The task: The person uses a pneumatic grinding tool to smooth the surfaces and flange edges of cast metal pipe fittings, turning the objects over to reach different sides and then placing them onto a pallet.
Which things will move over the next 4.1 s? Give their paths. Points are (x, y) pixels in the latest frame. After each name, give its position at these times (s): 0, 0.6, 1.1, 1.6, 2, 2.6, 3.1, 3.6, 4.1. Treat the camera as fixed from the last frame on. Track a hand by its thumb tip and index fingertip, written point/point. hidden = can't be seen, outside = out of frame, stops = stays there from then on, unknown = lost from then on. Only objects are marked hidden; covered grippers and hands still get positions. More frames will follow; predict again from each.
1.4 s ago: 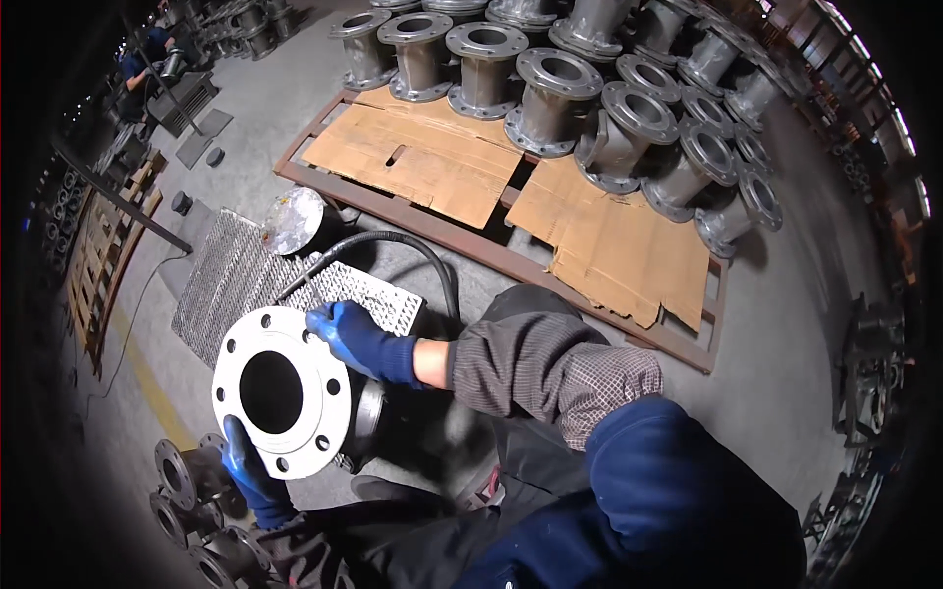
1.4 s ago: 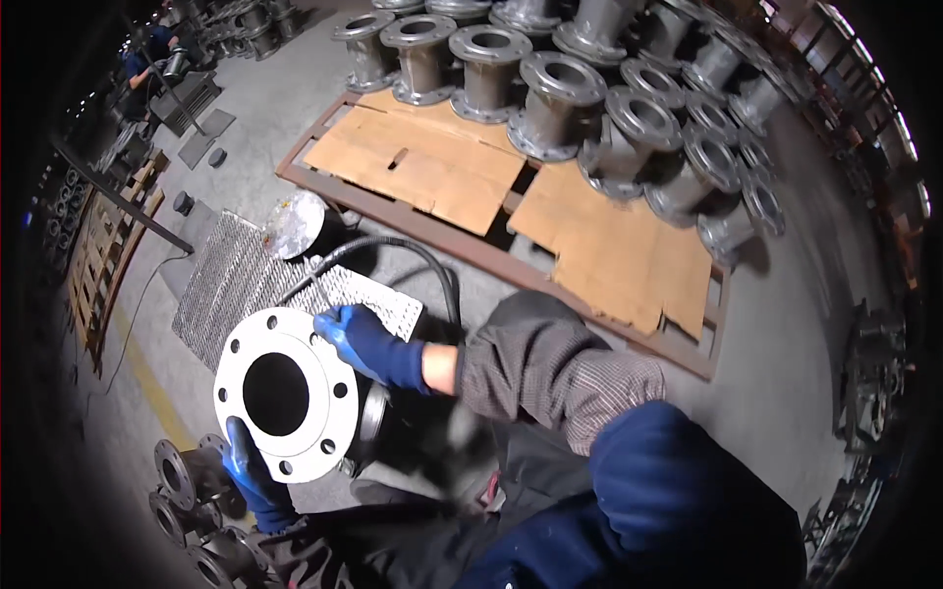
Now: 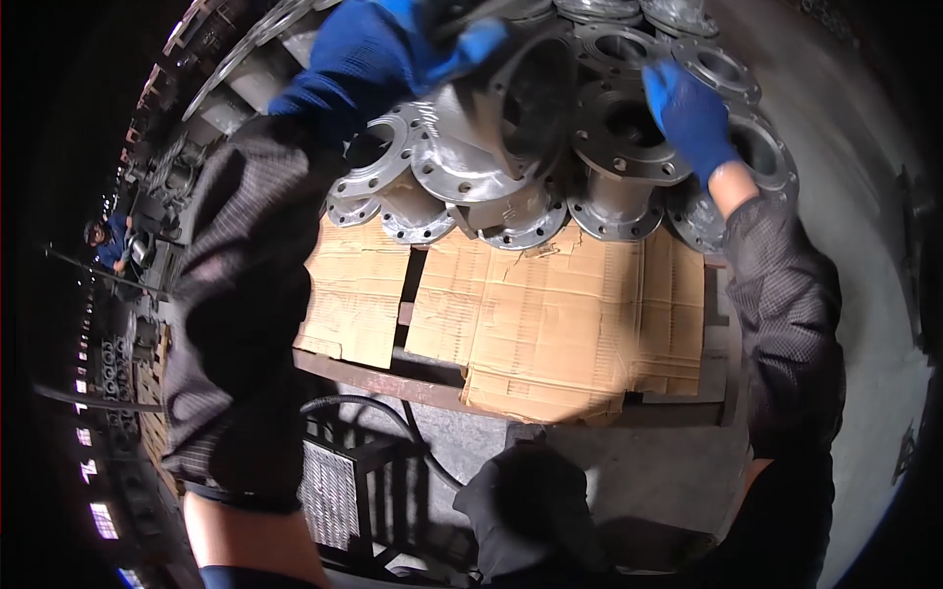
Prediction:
grey cast flanged pipe fitting: (494, 118) (517, 36) (540, 19) (522, 7) stops
grey cast flanged pipe fitting: (286, 564) (286, 564) (286, 564) (286, 564) (286, 564) (286, 564) (286, 564) (286, 564) (295, 547)
thin flat metal scraper: hidden (763, 184) (765, 190) (656, 127) (587, 215) (430, 393) outside (255, 510) (279, 453)
left hand: (493, 36)/outside outside outside (426, 351)/(442, 324) (394, 566)/(383, 545) unknown
right hand: (647, 71)/(657, 71) (677, 143)/(680, 143) (685, 149)/(689, 138) (678, 131)/(680, 125) (606, 237)/(605, 226) (449, 405)/(443, 390) outside (276, 521)/(296, 529) (301, 480)/(327, 465)

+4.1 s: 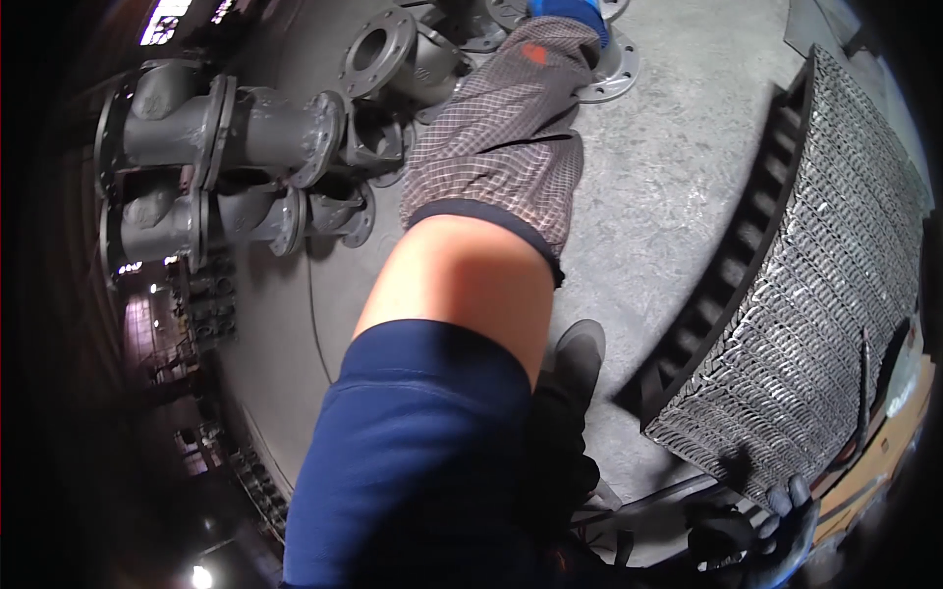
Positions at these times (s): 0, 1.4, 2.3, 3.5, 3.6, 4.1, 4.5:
grey cast flanged pipe fitting: (597, 52) (606, 286) (583, 316) (762, 527) (747, 546) (764, 507) (754, 522)
thin flat metal scraper: (843, 505) hidden (738, 264) hidden hidden (817, 576) (800, 575)
left hand: (605, 30)/outside (551, 214)/(539, 209) (481, 175)/(503, 192) (749, 406)/(779, 360) (732, 448)/(744, 379) (714, 483)/(734, 380) (807, 386)/(810, 349)
right hand: (807, 510)/(797, 483) (685, 299)/(675, 288) (689, 304)/(676, 300) (808, 562)/(812, 525) (812, 569)/(820, 532) (868, 486)/(877, 453) (768, 569)/(781, 546)

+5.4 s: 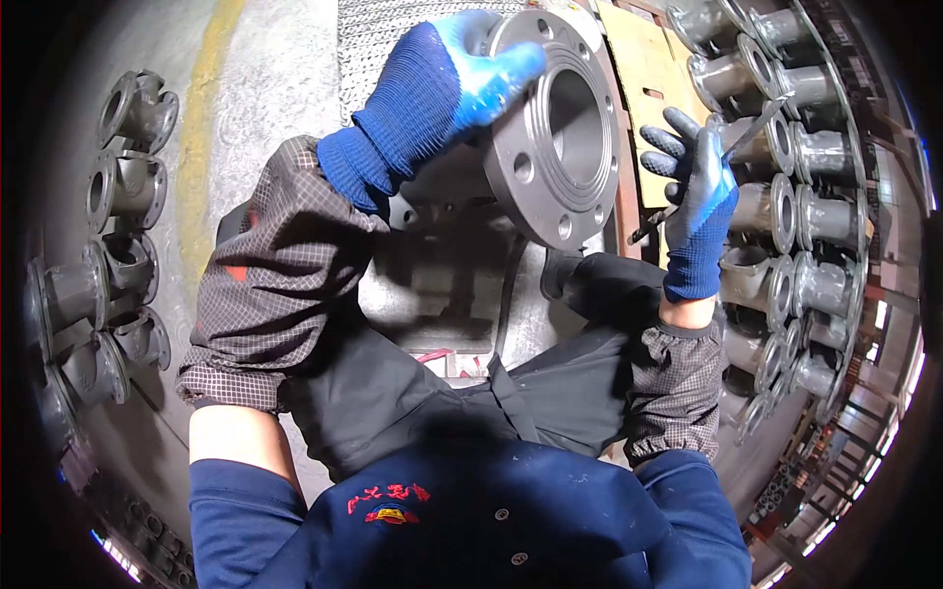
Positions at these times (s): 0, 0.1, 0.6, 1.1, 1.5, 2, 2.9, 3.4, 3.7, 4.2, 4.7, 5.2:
grey cast flanged pipe fitting: (508, 140) (510, 153) (483, 191) (433, 192) (408, 155) (402, 131) (336, 186) (342, 169) (348, 170) (352, 170) (359, 165) (368, 163)
thin flat metal scraper: (734, 144) (732, 141) (710, 118) (496, 123) (443, 109) (476, 120) (511, 135) (496, 171) (537, 93) (479, 142) (487, 129) (490, 129)
left hand: (550, 58)/(512, 33) (573, 76)/(533, 36) (508, 98)/(507, 58) (387, 61)/(400, 55) (410, 170)/(349, 71) (350, 195)/(293, 90) (234, 163)/(225, 113) (229, 159)/(233, 128) (234, 151)/(246, 128) (240, 145)/(251, 120) (245, 149)/(256, 116) (257, 151)/(257, 101)
right hand: (710, 129)/(670, 118) (708, 130)/(672, 117) (675, 109)/(657, 87) (539, 192)/(518, 127) (482, 158)/(478, 105) (573, 119)/(555, 119) (485, 136)/(467, 154) (491, 102)/(479, 106) (533, 128)/(517, 110) (522, 171)/(504, 155) (520, 158)/(516, 146) (515, 153)/(515, 147)

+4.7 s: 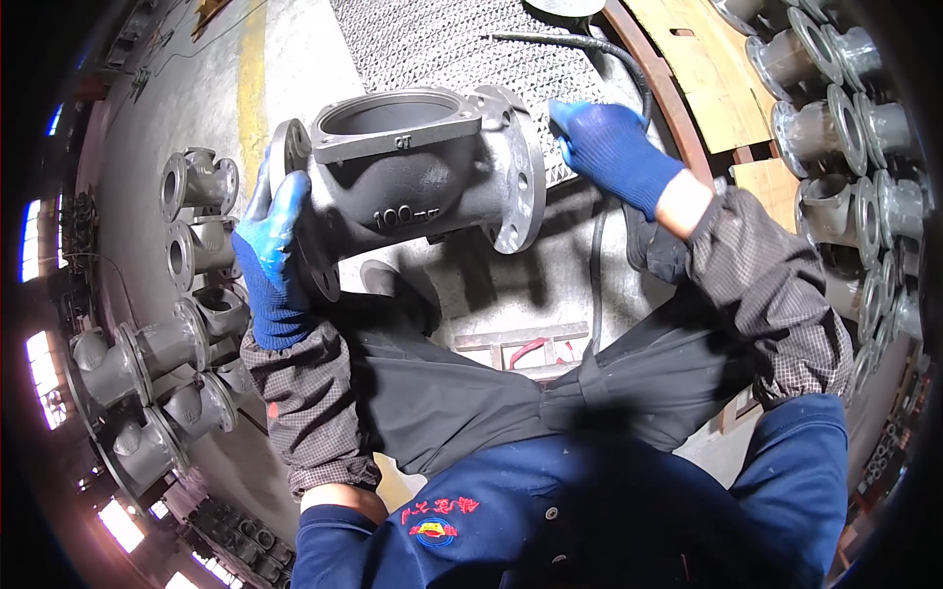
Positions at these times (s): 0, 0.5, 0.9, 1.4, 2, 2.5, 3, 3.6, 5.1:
grey cast flanged pipe fitting: (408, 177) (416, 174) (425, 174) (443, 131) (435, 130) (446, 158) (432, 157) (425, 162) (414, 123)
thin flat metal scraper: (530, 115) (535, 114) (555, 116) (581, 118) (579, 114) (601, 276) (498, 185) (460, 188) (530, 196)
left hand: (301, 187)/(305, 158) (312, 186)/(300, 145) (335, 177)/(311, 130) (358, 121)/(347, 80) (388, 183)/(323, 109) (399, 189)/(330, 117) (380, 196)/(301, 139) (383, 201)/(298, 144) (360, 180)/(292, 105)
right hand: (571, 135)/(564, 125) (565, 132)/(564, 125) (524, 105)/(531, 89) (565, 135)/(563, 118) (562, 131)/(557, 128) (576, 284)/(542, 259) (530, 228)/(508, 197) (492, 224)/(476, 189) (535, 132)/(519, 136)

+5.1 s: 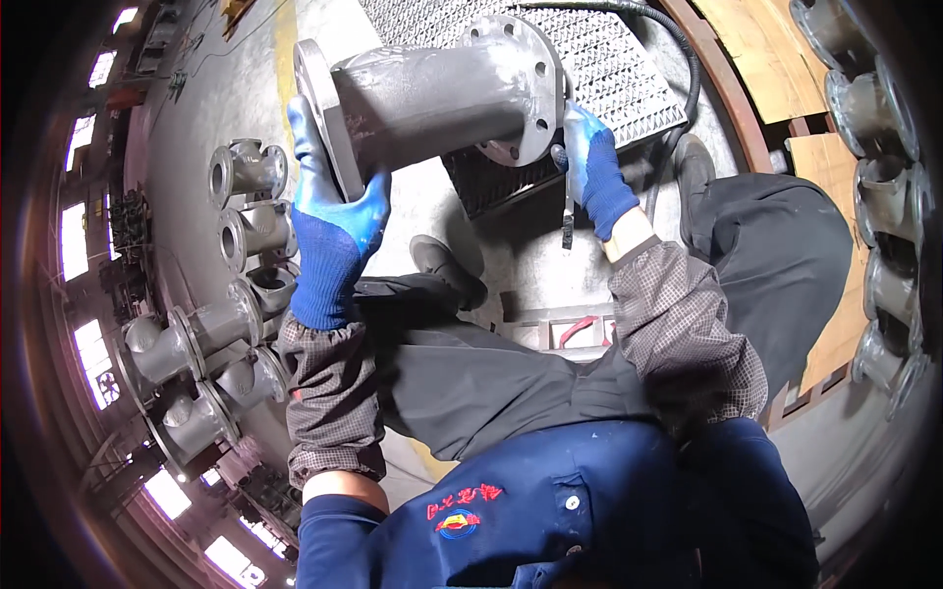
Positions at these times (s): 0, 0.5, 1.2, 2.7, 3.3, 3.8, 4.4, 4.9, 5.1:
grey cast flanged pipe fitting: (435, 103) (444, 160) (426, 131) (510, 84) (498, 111) (433, 137) (479, 98) (529, 73) (501, 80)
thin flat metal scraper: (569, 169) (602, 156) (581, 152) outside outside (520, 26) (583, 37) (622, 47) (608, 34)
left hand: (381, 165)/(304, 103) (336, 174)/(315, 129) (370, 165)/(302, 120) (525, 191)/(555, 124) (392, 93)/(440, 76) (331, 124)/(331, 98) (503, 18)/(477, 16) (474, 43)/(484, 32) (339, 85)/(352, 79)
right hand: (569, 103)/(553, 107) (595, 105)/(571, 98) (571, 107)/(557, 112) (594, 13)/(591, 24) (561, 7)/(552, 25) (503, 48)/(493, 51) (530, 44)/(532, 32) (621, 67)/(614, 67) (609, 57)/(602, 61)

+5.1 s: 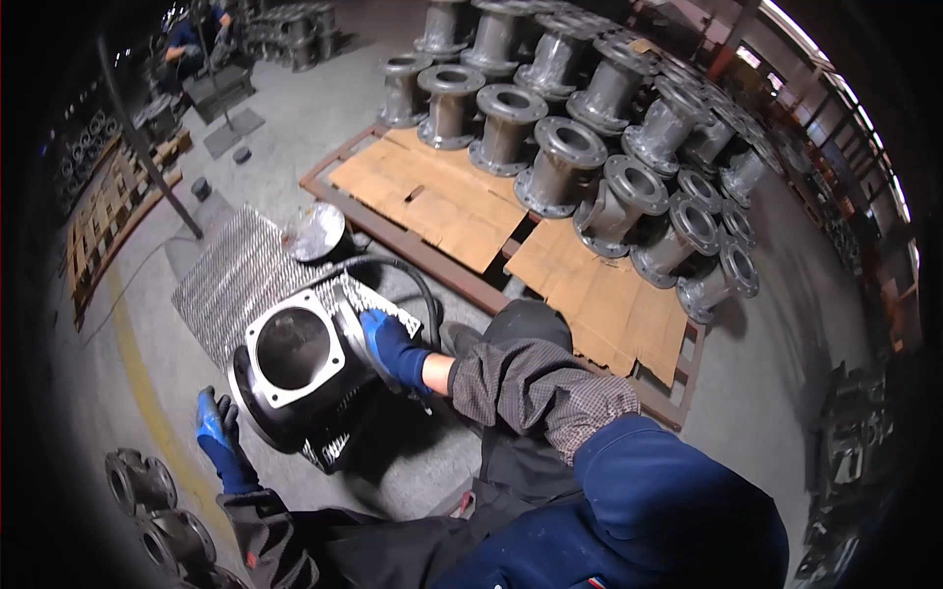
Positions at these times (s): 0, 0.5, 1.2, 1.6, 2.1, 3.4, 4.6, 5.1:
grey cast flanged pipe fitting: (302, 365) (318, 371) (320, 395) (324, 399) (305, 409) (297, 441) (294, 441) (300, 437)
thin flat metal scraper: (354, 297) (402, 333) (400, 353) (390, 308) (384, 364) (378, 366) (375, 368) (390, 337)
left hand: (201, 394)/(206, 388) (231, 387)/(259, 373) (236, 401)/(247, 386) (283, 445)/(240, 410) (237, 430)/(220, 407) (214, 453)/(198, 418) (258, 462)/(208, 432) (263, 450)/(203, 426)
right hand: (360, 316)/(359, 319) (382, 319)/(373, 323) (377, 339)/(363, 319) (403, 351)/(390, 329) (354, 323)/(343, 335) (347, 353)/(340, 350) (353, 372)/(339, 358) (371, 333)/(362, 329)

